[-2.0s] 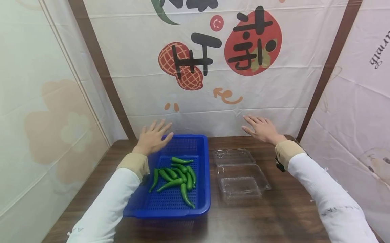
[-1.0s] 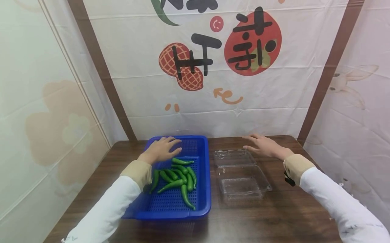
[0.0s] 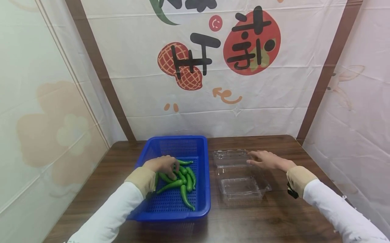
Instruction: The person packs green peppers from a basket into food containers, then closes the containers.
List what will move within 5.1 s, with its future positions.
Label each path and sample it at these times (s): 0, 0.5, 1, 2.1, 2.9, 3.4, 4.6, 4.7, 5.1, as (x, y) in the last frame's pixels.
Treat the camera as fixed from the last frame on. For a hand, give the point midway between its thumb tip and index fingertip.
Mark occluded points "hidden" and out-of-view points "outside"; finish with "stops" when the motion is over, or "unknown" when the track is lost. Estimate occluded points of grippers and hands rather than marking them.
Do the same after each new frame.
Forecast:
clear plastic clamshell container: (239, 175) (239, 175) (239, 172) (241, 168) (241, 168) (241, 167) (237, 167) stops
green pepper: (171, 185) (171, 185) (172, 184) (172, 185) (176, 169) (186, 163) (217, 156) (221, 157) (229, 162)
left hand: (168, 175) (169, 180) (170, 182) (170, 182) (177, 170) (183, 163) (212, 157) (214, 158) (223, 163)

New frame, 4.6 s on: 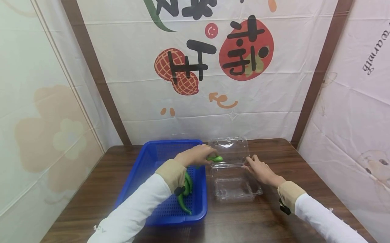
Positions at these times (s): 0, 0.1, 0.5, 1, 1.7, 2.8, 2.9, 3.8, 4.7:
green pepper: (213, 160) (216, 160) (225, 166) (228, 173) (229, 179) (232, 190) stops
left hand: (208, 161) (210, 161) (219, 167) (223, 173) (222, 178) (219, 190) (219, 190) (217, 165) (188, 152)

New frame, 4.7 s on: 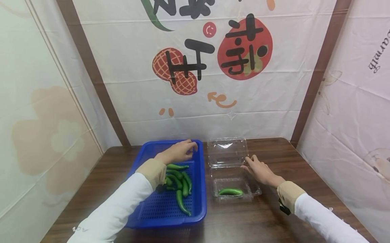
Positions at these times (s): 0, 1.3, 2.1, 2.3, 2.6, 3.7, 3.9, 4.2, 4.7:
green pepper: (175, 173) (175, 173) (177, 174) (177, 174) (176, 174) (176, 172) (176, 170) (178, 164) (182, 160)
left hand: (186, 153) (173, 169) (170, 174) (170, 174) (170, 174) (169, 173) (171, 171) (172, 165) (176, 161)

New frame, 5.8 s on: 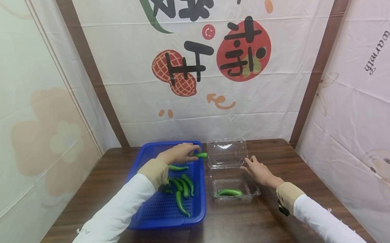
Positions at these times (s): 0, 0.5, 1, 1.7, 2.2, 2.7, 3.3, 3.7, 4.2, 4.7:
green pepper: (197, 156) (207, 154) (217, 157) (225, 167) (228, 175) (227, 179) (229, 187) stops
left hand: (192, 157) (201, 155) (211, 157) (217, 168) (216, 176) (215, 182) (215, 186) (215, 184) (214, 171) (205, 160)

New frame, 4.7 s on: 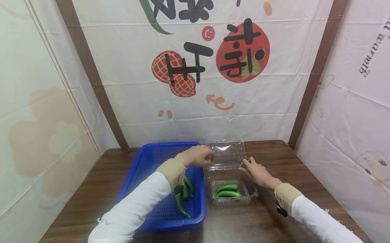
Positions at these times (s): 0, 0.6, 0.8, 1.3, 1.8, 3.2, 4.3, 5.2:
green pepper: (175, 168) (175, 168) (175, 168) (175, 168) (176, 169) (171, 162) (176, 158) (195, 154)
left hand: (204, 161) (189, 156) (187, 157) (177, 163) (170, 166) (164, 168) (168, 160) (189, 156)

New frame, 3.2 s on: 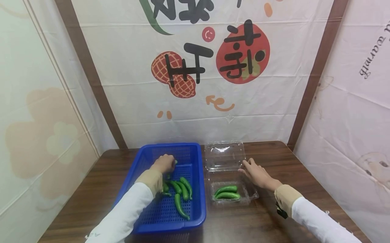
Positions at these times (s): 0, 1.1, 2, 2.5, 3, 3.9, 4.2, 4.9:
green pepper: (171, 164) (177, 160) (196, 157) (202, 156) (210, 158) (220, 166) (224, 173) (224, 176)
left hand: (164, 169) (168, 162) (189, 158) (197, 158) (204, 161) (211, 168) (213, 174) (214, 179)

